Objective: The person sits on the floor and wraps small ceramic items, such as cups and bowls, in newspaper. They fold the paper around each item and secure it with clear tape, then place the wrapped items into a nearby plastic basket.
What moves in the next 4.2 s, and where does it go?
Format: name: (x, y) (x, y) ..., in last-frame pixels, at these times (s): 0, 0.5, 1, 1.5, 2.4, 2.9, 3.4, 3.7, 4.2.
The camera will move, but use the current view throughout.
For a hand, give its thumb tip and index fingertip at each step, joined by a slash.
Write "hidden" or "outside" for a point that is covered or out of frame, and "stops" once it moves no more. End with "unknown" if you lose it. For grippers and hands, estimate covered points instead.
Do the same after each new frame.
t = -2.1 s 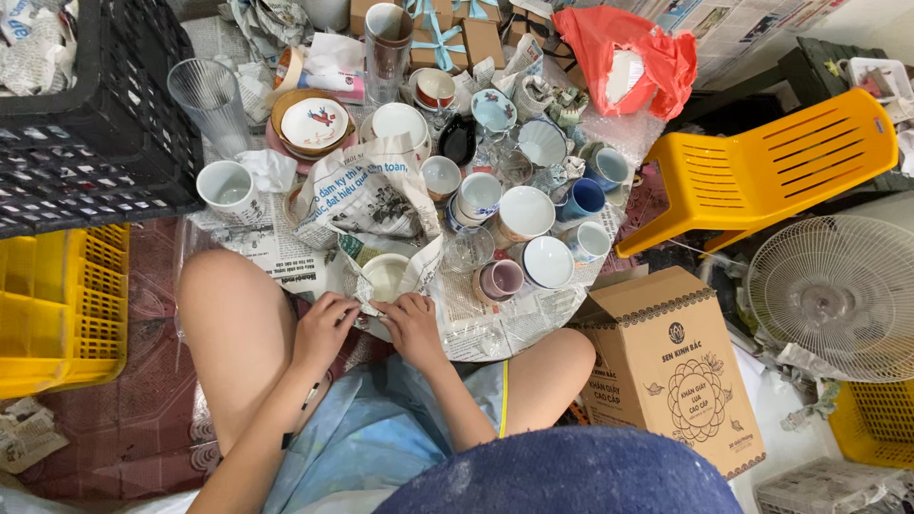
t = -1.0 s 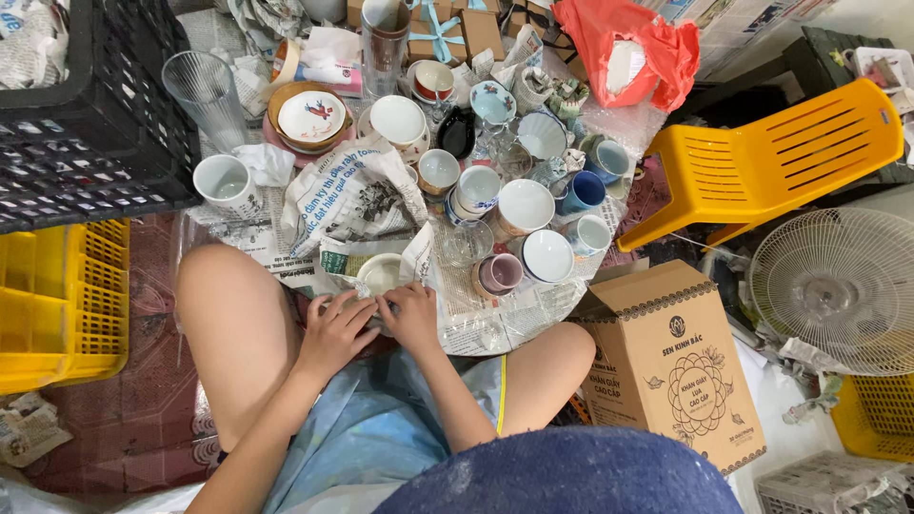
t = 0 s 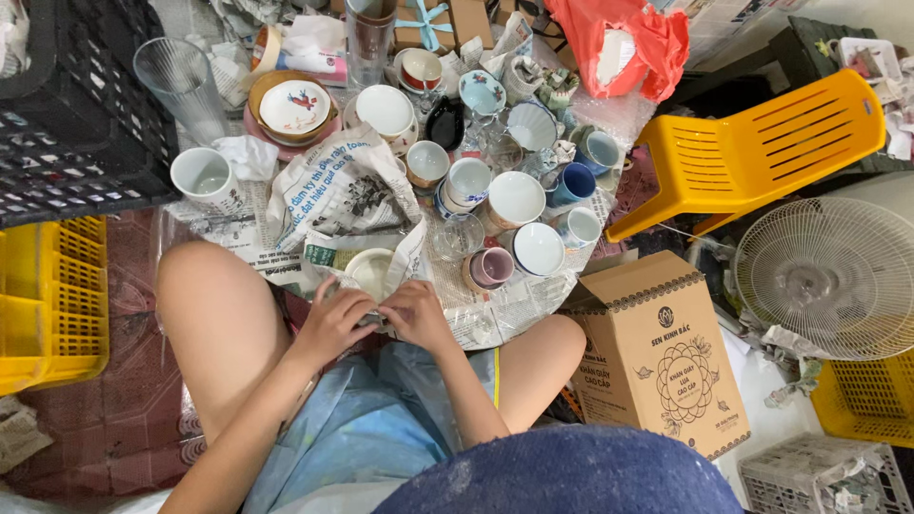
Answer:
newspaper sheet with green patch: (368, 283) (372, 284) (363, 275) (358, 272) (352, 272) (352, 275) (349, 272) (346, 271) (357, 275)
left hand: (375, 324)/(374, 304) (372, 322)/(384, 308) (356, 323)/(363, 312) (358, 321)/(370, 313) (364, 324)/(374, 317) (354, 322)/(367, 269) (322, 286)/(290, 258) (327, 272)/(311, 250) (334, 288)/(347, 279)
right hand: (382, 313)/(386, 310) (408, 288)/(409, 279) (415, 273)/(426, 271) (390, 286)/(394, 279) (392, 278)/(394, 278) (361, 318)/(394, 276) (360, 310)/(394, 273) stops

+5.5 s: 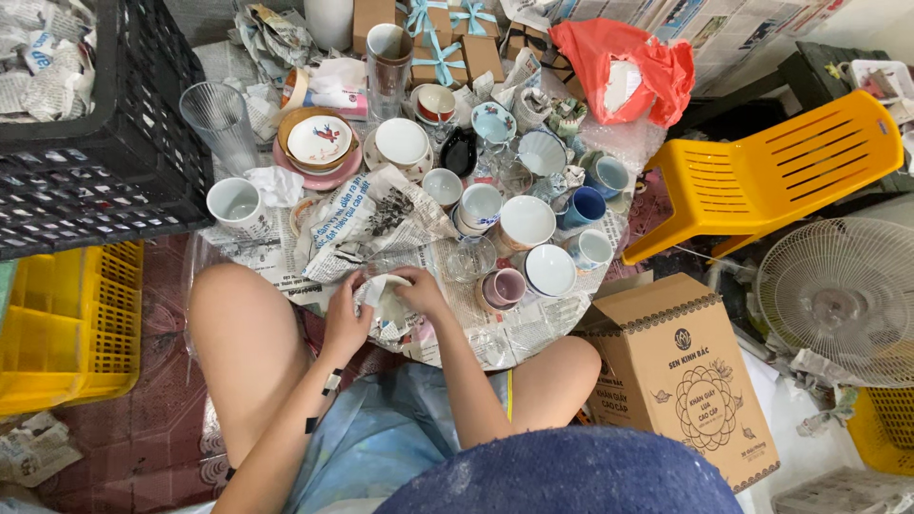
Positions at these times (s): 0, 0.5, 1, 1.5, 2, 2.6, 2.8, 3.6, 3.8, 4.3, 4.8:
newspaper sheet with green patch: (383, 300) (376, 296) (375, 302) (380, 318) (369, 316) (356, 313) (387, 335) (390, 329) stops
newspaper sheet with blue headline and photo: (373, 220) (373, 220) (373, 220) (371, 241) (378, 265) (385, 291) (380, 293) (388, 293) (388, 291) (396, 290) (396, 300)
left hand: (368, 302)/(358, 272) (366, 299)/(366, 271) (329, 247)/(290, 232) (361, 302)/(354, 282) (384, 335)/(381, 308) (386, 325)/(386, 325) (367, 326)/(351, 294) (384, 319)/(374, 283) (386, 309)/(371, 265) (387, 264)/(389, 257) (387, 268)/(385, 267)
right hand: (397, 290)/(390, 276) (366, 293)/(381, 270) (371, 292)/(387, 273) (378, 301)/(396, 281) (406, 281)/(416, 263) (413, 323)/(410, 304) (407, 327)/(403, 305) (399, 303)/(406, 272) (395, 299)/(402, 272) (404, 295)/(407, 266) (415, 280)/(418, 264)

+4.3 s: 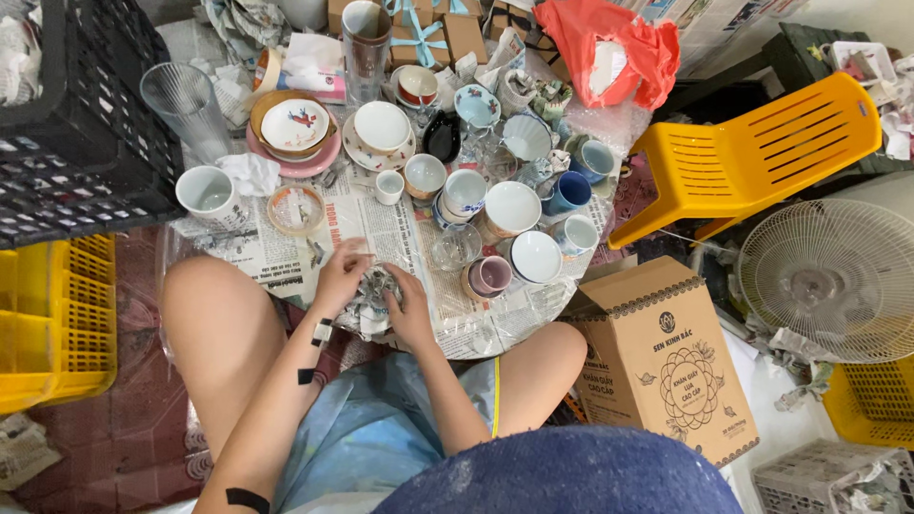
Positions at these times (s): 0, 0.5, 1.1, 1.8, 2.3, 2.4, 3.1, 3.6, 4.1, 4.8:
newspaper sheet with green patch: (370, 320) (374, 325) (375, 324) (369, 325) (360, 331) (355, 325) (372, 329) (366, 316) (346, 278) (459, 360)
newspaper sheet with blue headline and photo: (376, 290) (377, 299) (376, 293) (370, 300) (361, 308) (360, 302) (374, 301) (359, 289) (362, 289) (373, 302)
left hand: (366, 263)/(368, 256) (366, 267)/(365, 266) (376, 307)/(365, 268) (385, 341)/(358, 268) (382, 346)/(349, 276) (378, 340)/(347, 270) (385, 339)/(351, 265) (350, 326)/(353, 281) (391, 327)/(378, 295) (565, 424)/(574, 408)
right hand: (385, 294)/(386, 264) (396, 278)/(398, 262) (387, 284)/(386, 273) (387, 282)/(386, 268) (374, 300)/(364, 281) (369, 310)/(362, 287) (401, 267)/(405, 252) (392, 313)/(393, 299) (487, 351)/(487, 337) (542, 466)/(567, 457)

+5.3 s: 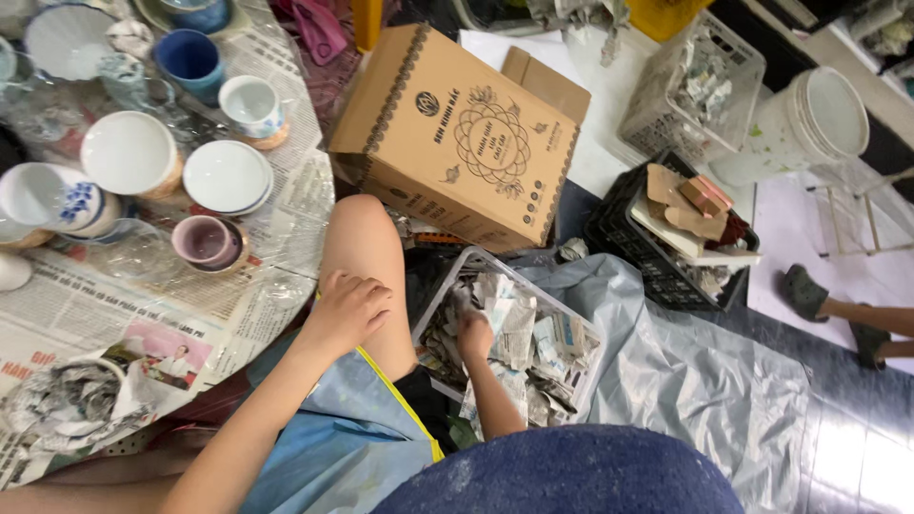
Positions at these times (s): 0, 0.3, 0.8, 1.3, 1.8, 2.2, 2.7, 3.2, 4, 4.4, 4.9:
cream ceramic cup: (83, 397) (83, 397) (83, 397) (83, 397) (83, 397) (83, 397) (83, 397) (83, 397) (31, 384) (32, 385) hidden
newspaper sheet with blue headline and photo: (76, 394) (76, 394) (76, 394) (76, 394) (76, 394) (76, 394) (76, 394) (76, 394) (25, 371) (32, 373) (14, 398)
newspaper sheet with blue lettering: (501, 317) (491, 333) (491, 339) (376, 332) (179, 340) (148, 366) (184, 382) (173, 349) (136, 369) (124, 349) (72, 380)
left hand: (386, 315)/(386, 298) (385, 320)/(382, 304) (396, 324)/(395, 310) (387, 329)/(365, 272) (193, 420)/(136, 360) (198, 427)/(109, 386) (88, 405)/(85, 384) (150, 364)/(130, 344) (78, 362)/outside (87, 388)/outside (77, 397)/outside
right hand: (461, 311)/(462, 311) (476, 300)/(485, 293) (496, 319)/(497, 313) (399, 277)/(395, 265) (216, 274)/(205, 258) (171, 376)/(176, 334) (213, 325)/(236, 320) (173, 347)/(169, 317) (152, 343)/(133, 310) (131, 343)/(112, 328) (100, 327)/(72, 344)

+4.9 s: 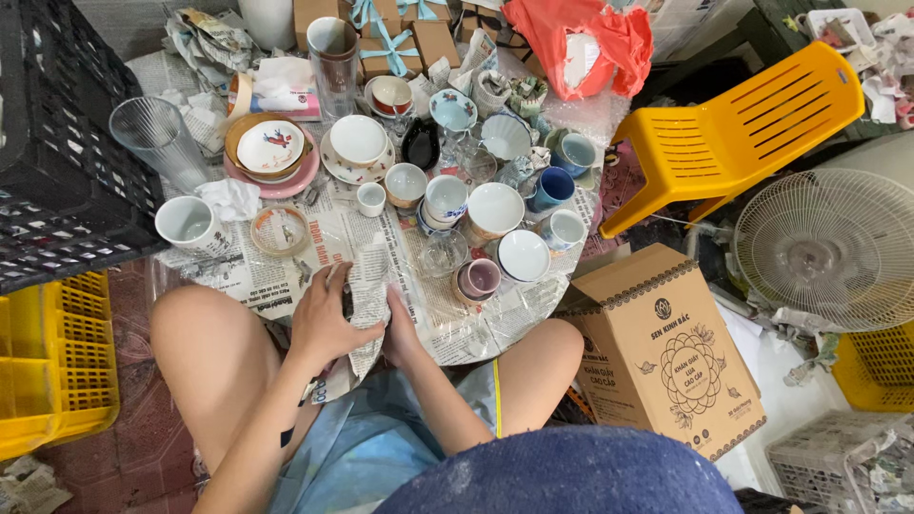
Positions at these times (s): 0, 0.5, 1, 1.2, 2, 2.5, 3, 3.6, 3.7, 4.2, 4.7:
newspaper sheet with blue headline and photo: (347, 300) (368, 300) (357, 319) (353, 310) (348, 312) (344, 314) (340, 312) (335, 310) (334, 312) (335, 305) hidden
newspaper sheet with blue lettering: (366, 311) (379, 308) (368, 313) (367, 316) (365, 300) (352, 333) (357, 312) (353, 316) (351, 318) (347, 309) (362, 312)
left hand: (380, 326)/(342, 262) (383, 334)/(362, 266) (378, 345)/(335, 272) (365, 399)/(323, 315) (367, 318)/(362, 315) (364, 374)/(333, 335) (313, 329)/(321, 314) (326, 328)/(318, 324) (333, 334)/(333, 332) (357, 350)/(352, 323) (346, 349)/(351, 330)
right hand: (390, 291)/(364, 287) (401, 296)/(405, 288) (383, 326)/(379, 305) (381, 321)/(378, 307) (363, 356)/(375, 317) (360, 352)/(366, 315) (388, 327)/(392, 305) (361, 330)/(371, 324) (361, 325)/(370, 321) (363, 317)/(373, 313) (371, 266)/(384, 249)

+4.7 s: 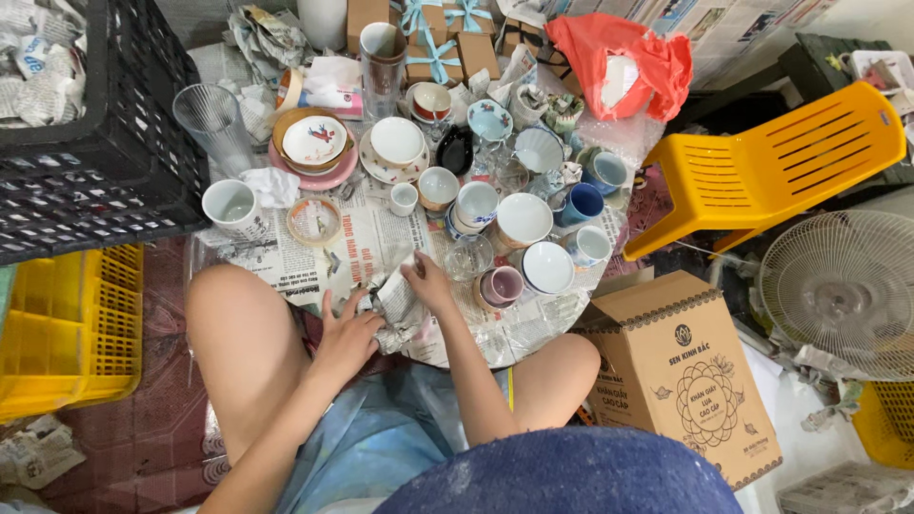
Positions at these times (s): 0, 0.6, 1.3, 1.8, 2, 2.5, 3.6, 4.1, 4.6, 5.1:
left hand: (374, 342)/(380, 324) (366, 333)/(380, 316) (375, 289)/(376, 267) (361, 286)/(365, 275) (373, 319)/(341, 287) (369, 314)/(362, 286) (371, 295)/(376, 272) (369, 295)/(377, 269) (369, 293)/(378, 271) (378, 289)/(381, 262)
right hand: (403, 264)/(416, 249) (401, 302)/(404, 291) (398, 298)/(399, 298) (389, 316)/(391, 309) (385, 316)/(392, 308) (426, 303)/(450, 283) (408, 296)/(416, 279) (410, 304)/(405, 274) (411, 301)/(396, 269) (407, 299)/(396, 272)

